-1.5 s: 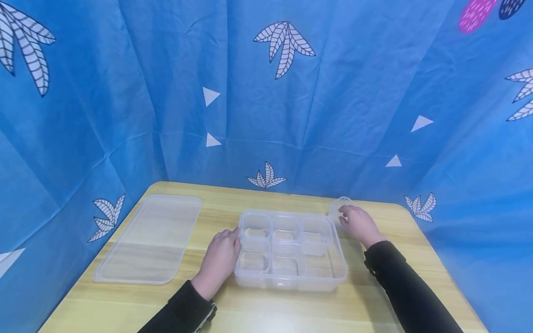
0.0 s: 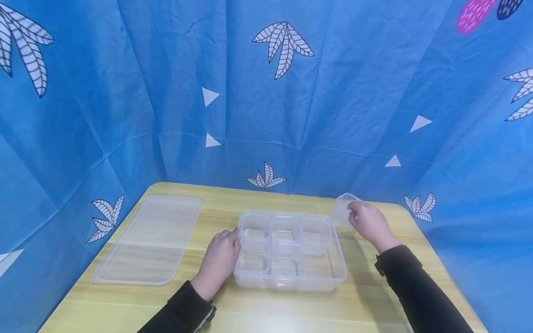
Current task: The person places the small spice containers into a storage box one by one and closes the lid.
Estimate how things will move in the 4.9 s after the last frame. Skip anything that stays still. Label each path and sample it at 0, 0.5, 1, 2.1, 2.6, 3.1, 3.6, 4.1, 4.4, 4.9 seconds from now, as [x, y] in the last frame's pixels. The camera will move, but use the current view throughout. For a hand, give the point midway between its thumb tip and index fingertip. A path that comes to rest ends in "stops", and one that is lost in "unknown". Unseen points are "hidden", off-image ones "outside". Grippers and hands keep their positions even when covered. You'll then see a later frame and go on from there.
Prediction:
small clear plastic spice container: [346, 210] [350, 207] [349, 206] [337, 226] [333, 238] [330, 244] [327, 253] [324, 259] stops
right hand: [346, 211] [349, 209] [347, 211] [337, 237] [334, 251] [333, 260] [330, 266] [328, 271] stops

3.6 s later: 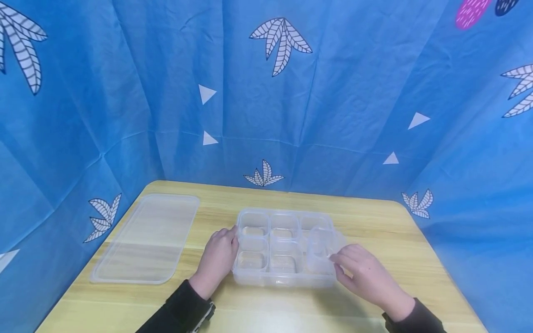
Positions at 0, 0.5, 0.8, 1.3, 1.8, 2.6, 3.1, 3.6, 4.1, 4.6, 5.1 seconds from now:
small clear plastic spice container: [325, 251] [322, 256] [320, 257] stops
left hand: [229, 232] [230, 233] [229, 233] [230, 232] [229, 233] [230, 233] [229, 233] [229, 232] [230, 233] [231, 232] [220, 228]
right hand: [328, 263] [326, 268] [325, 270] [324, 271] [324, 274] [324, 271] [328, 257] [333, 246] stops

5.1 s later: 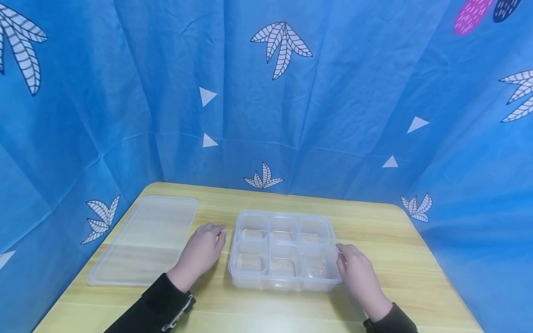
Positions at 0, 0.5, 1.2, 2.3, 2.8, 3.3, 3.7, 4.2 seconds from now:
translucent rectangular box lid: [148, 239] [148, 239] [148, 239] hidden hidden hidden [167, 225] [177, 220]
left hand: [219, 231] [172, 219] [120, 230] unknown

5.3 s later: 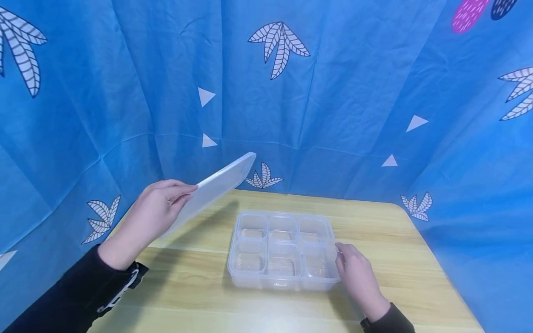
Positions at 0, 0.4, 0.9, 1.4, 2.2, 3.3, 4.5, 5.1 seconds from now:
translucent rectangular box lid: [206, 195] [240, 194] [267, 197] [280, 214] [277, 231] [276, 242] stops
left hand: [188, 192] [214, 200] [242, 210] [258, 229] [258, 256] [254, 273] [221, 232] [216, 243]
right hand: [333, 250] [333, 250] [333, 250] [333, 250] [332, 251] [332, 250] [328, 241] [323, 241]

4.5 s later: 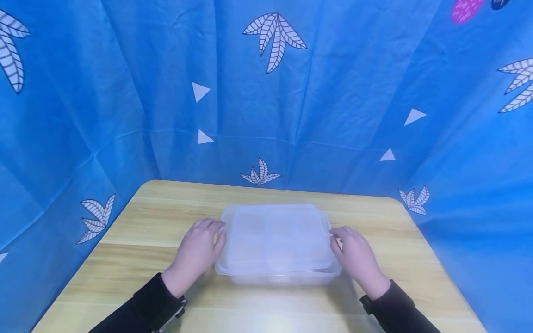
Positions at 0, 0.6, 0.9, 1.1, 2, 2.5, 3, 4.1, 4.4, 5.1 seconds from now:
translucent rectangular box lid: [275, 239] [275, 238] [275, 238] [274, 237] [283, 231] [285, 233] [285, 238] stops
left hand: [218, 230] [214, 241] [212, 241] [213, 239] [223, 233] stops

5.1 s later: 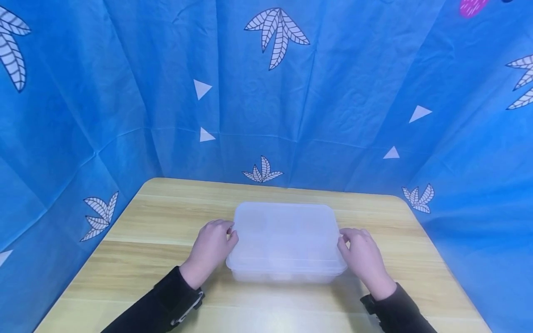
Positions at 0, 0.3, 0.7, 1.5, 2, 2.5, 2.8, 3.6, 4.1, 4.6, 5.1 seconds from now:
right hand: [336, 236] [336, 236] [336, 235] [334, 236] [334, 238] [334, 236] [334, 236] [334, 236] [330, 229] [329, 228] [330, 224]

